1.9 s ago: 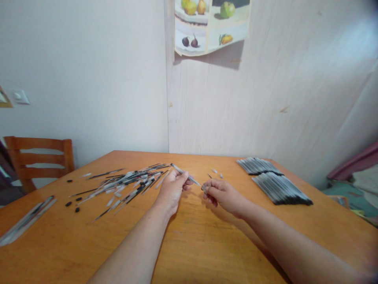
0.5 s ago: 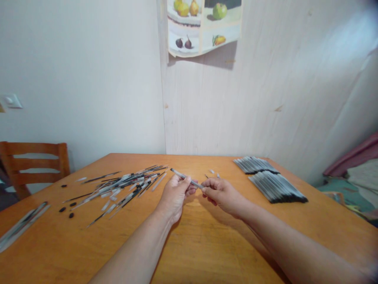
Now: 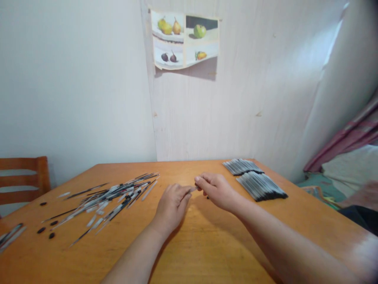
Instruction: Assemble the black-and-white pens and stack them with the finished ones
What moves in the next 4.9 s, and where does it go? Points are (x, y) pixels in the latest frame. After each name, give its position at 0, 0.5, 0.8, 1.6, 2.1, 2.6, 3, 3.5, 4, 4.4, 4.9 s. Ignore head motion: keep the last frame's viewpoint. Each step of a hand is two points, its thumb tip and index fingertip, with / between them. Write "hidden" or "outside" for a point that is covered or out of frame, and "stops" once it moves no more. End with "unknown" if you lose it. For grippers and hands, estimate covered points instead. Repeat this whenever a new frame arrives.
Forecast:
assembled black-and-white pen: (192, 189) (194, 191) (230, 162) (233, 163) (227, 164) hidden hidden hidden hidden hidden hidden
translucent pen barrel: (149, 190) (149, 190) (149, 190) (149, 190) (149, 191) (157, 187) (162, 181) (155, 195) (165, 192) (167, 194) (174, 204)
thin black ink refill: (199, 184) (199, 184) (199, 184) (199, 184) (199, 184) (200, 185) (196, 185) (183, 176) (180, 180) (183, 181) (185, 192)
left hand: (189, 196)/(194, 190) (187, 197)/(191, 186) (152, 190)/(149, 187) (148, 195)/(145, 196) (144, 198)/(143, 203) (155, 188)/(155, 188) (154, 177)/(153, 180) (154, 177)/(155, 175) (172, 187)/(173, 186) (172, 189)/(173, 188) (180, 199)/(180, 198)
right hand: (197, 181)/(200, 191) (207, 193)/(211, 197) (235, 167)/(237, 172) (234, 169)/(236, 169) (229, 169)/(229, 170) (209, 196)/(209, 194) (205, 192)/(208, 193) (194, 177)/(195, 178) (194, 175)/(194, 170) (197, 176)/(196, 170) (197, 185)/(195, 180)

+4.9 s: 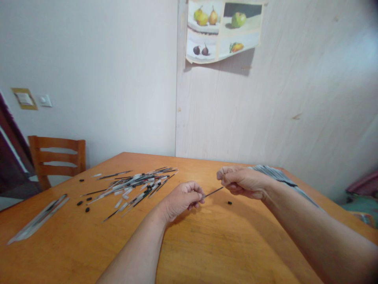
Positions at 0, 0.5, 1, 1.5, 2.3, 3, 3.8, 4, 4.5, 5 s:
translucent pen barrel: (195, 201) (194, 198) (194, 199) (197, 199) (197, 202) (199, 204) (201, 205) (201, 204) (201, 204) (207, 201)
small black pen end cap: (230, 203) (230, 203) (229, 204) (215, 190) (210, 191) (210, 195) (211, 196) hidden hidden hidden
left hand: (203, 198)/(203, 197) (203, 192)/(201, 192) (203, 193)/(202, 193) (205, 194)/(204, 194) (206, 195)/(204, 195) (209, 197)/(206, 200) (210, 199)/(208, 201) (211, 201)/(209, 201) (211, 200)/(209, 201) (212, 200)/(209, 209)
right hand: (224, 186)/(221, 181) (232, 181)/(234, 184) (235, 206)/(233, 206) (217, 188)/(216, 189) (213, 191)/(213, 194) (212, 193)/(214, 199) (212, 190)/(214, 204) (211, 193)/(215, 207) (210, 193)/(215, 204) (213, 189)/(221, 202)

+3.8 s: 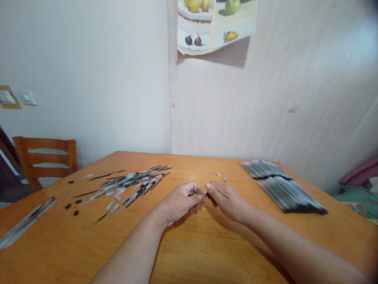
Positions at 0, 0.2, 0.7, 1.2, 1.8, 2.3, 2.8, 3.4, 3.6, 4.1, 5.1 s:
translucent pen barrel: (195, 204) (195, 202) (196, 202) (202, 199) (201, 198) (202, 196) (191, 183) (181, 185) (181, 181) (182, 180) (190, 182)
small black pen end cap: (206, 194) hidden hidden hidden hidden (209, 191) (193, 173) (177, 168) (171, 169) (169, 169) (176, 171)
small clear pen tip: (225, 179) (225, 179) (225, 179) (225, 179) (225, 179) (225, 179) (225, 179) (228, 182) (227, 186) (201, 197) (203, 193)
left hand: (204, 197)/(203, 199) (205, 199)/(204, 199) (206, 198)/(204, 198) (206, 198)/(204, 207) (205, 197)/(204, 208) (203, 195)/(203, 208) (195, 184)/(194, 189) (184, 178)/(183, 180) (182, 176)/(180, 179) (183, 174)/(181, 179) (191, 177)/(188, 180)
right hand: (206, 188)/(209, 202) (205, 191)/(209, 204) (204, 191)/(210, 202) (208, 186)/(216, 199) (208, 184)/(215, 198) (209, 182)/(215, 196) (230, 171)/(228, 177) (230, 183)/(228, 181) (228, 187)/(229, 190) (200, 197)/(202, 200) (202, 195)/(206, 200)

